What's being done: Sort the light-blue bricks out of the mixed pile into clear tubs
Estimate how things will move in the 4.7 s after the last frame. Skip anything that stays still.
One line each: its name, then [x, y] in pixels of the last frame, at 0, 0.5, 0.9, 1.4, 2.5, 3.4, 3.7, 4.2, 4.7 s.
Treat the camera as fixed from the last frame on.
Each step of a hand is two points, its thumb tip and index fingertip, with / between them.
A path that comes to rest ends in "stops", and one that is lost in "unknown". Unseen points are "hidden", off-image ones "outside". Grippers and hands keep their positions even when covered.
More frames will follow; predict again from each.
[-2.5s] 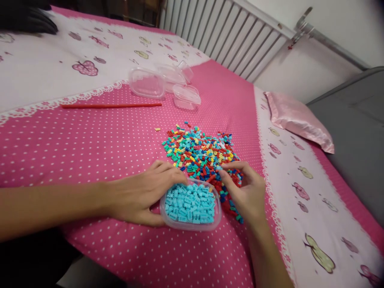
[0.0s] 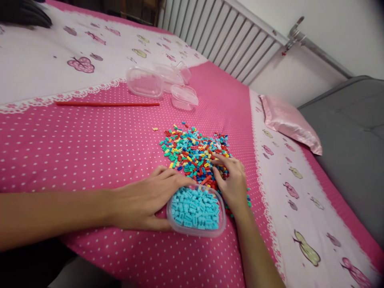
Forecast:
light-blue brick: hidden hidden hidden hidden hidden hidden hidden [205, 187] [194, 192]
left hand: [182, 227]/[199, 189] [181, 227]/[199, 190] [182, 228]/[199, 190] [182, 227]/[198, 191] [182, 228]/[196, 193] [181, 228]/[199, 192] [180, 228]/[198, 192] [182, 227]/[197, 191] [181, 226]/[187, 201]
right hand: [214, 167]/[212, 155] [211, 168]/[208, 157] [214, 168]/[212, 166] [214, 173]/[214, 170] [208, 171]/[202, 156] [210, 172]/[202, 163] [215, 169]/[208, 161] [205, 189]/[204, 184] [204, 197]/[198, 199]

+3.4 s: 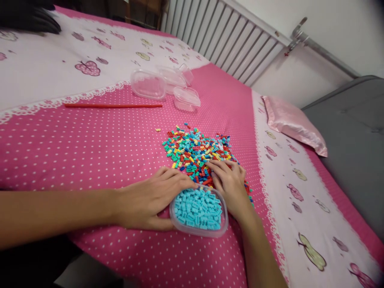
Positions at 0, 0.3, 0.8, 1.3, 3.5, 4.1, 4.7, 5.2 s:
light-blue brick: hidden hidden [206, 187] [196, 192] hidden hidden hidden hidden
left hand: [183, 227]/[201, 192] [182, 227]/[200, 192] [184, 226]/[199, 191] [183, 225]/[189, 200] unknown
right hand: [212, 172]/[204, 164] [217, 169]/[210, 161] [206, 189]/[206, 184] [205, 196]/[199, 199] [270, 156]/[252, 161] [272, 156]/[254, 161] [262, 156]/[248, 161] [252, 160]/[243, 161]

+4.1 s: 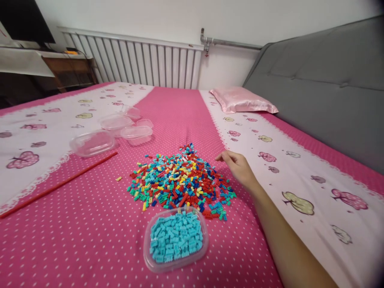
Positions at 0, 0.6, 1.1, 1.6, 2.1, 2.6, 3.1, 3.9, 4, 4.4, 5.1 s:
light-blue brick: hidden hidden hidden hidden hidden hidden [137, 177] [164, 208] [164, 212] [175, 223] hidden
light-blue brick: hidden hidden hidden hidden hidden hidden hidden [187, 202] [185, 209] [180, 223] hidden
right hand: [221, 152]/[215, 161] [216, 156]/[212, 164] [212, 162]/[209, 165] [209, 166]/[206, 168] [208, 167]/[205, 169] [205, 170]/[202, 173] [200, 173]/[196, 176] [187, 202]/[186, 204] [186, 209]/[186, 210] [179, 226]/[182, 225] [189, 223]/[190, 218]

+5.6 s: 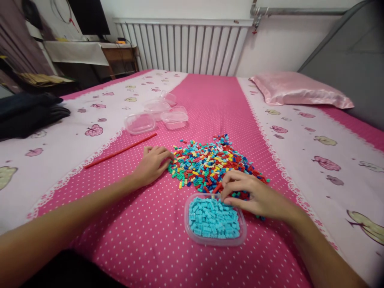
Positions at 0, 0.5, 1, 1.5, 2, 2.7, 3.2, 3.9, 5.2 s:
light-blue brick: hidden hidden hidden [211, 178] [222, 200] [221, 197] [212, 217] hidden hidden
left hand: [171, 160]/[173, 162] [181, 169]/[184, 166] [182, 170]/[185, 171] [210, 179]/[208, 175] [225, 199]/[227, 196] [219, 233]/[207, 222] [206, 219]/[203, 216] [193, 185]/[191, 187] [184, 171]/[188, 170]
right hand: [223, 202]/[223, 205] [224, 203]/[223, 204] [222, 202]/[222, 204] [220, 192]/[218, 185] [221, 199]/[223, 192] [222, 199]/[223, 197] [213, 224]/[215, 223] [212, 229]/[209, 224] [207, 230]/[196, 207]

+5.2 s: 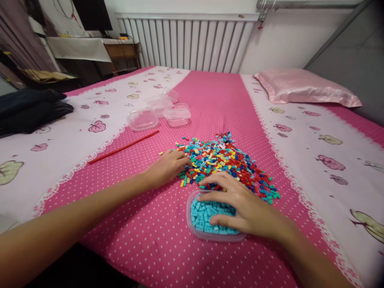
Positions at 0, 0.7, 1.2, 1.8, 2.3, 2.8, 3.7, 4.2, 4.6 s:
light-blue brick: hidden hidden hidden [194, 162] [221, 184] [219, 183] [221, 196] [226, 199] hidden
left hand: [186, 167]/[190, 167] [187, 168]/[190, 167] [187, 168]/[190, 169] [195, 164]/[194, 164] [220, 188]/[223, 184] [218, 189]/[221, 179] [215, 194]/[214, 194] [219, 205]/[222, 205] [222, 220]/[231, 209]
right hand: [208, 225]/[198, 202] [208, 219]/[198, 200] [216, 203]/[203, 191] [218, 185]/[210, 172] [219, 186]/[222, 187] [218, 185]/[221, 185] [224, 199]/[227, 201] [228, 205]/[226, 199] [229, 190]/[231, 196]

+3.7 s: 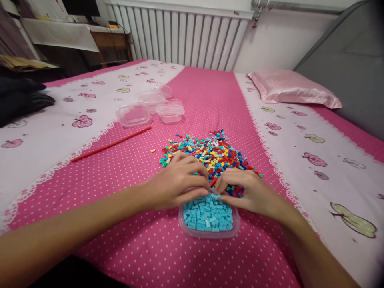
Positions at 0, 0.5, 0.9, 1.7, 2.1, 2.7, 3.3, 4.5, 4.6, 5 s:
left hand: [208, 192]/[206, 192] [211, 204]/[215, 203] [214, 218]/[224, 207] [206, 190]/[217, 192] [190, 167]/[194, 172] [187, 172]/[194, 171] [185, 173]/[191, 170] [187, 172]/[191, 172] stops
right hand: [216, 196]/[220, 199] [220, 203]/[218, 197] [221, 188]/[224, 193] [232, 159]/[228, 161] [209, 182]/[202, 182] [205, 185]/[204, 182] [206, 213]/[204, 204] [252, 164]/[246, 157] [249, 170]/[244, 156] [238, 163]/[235, 151]

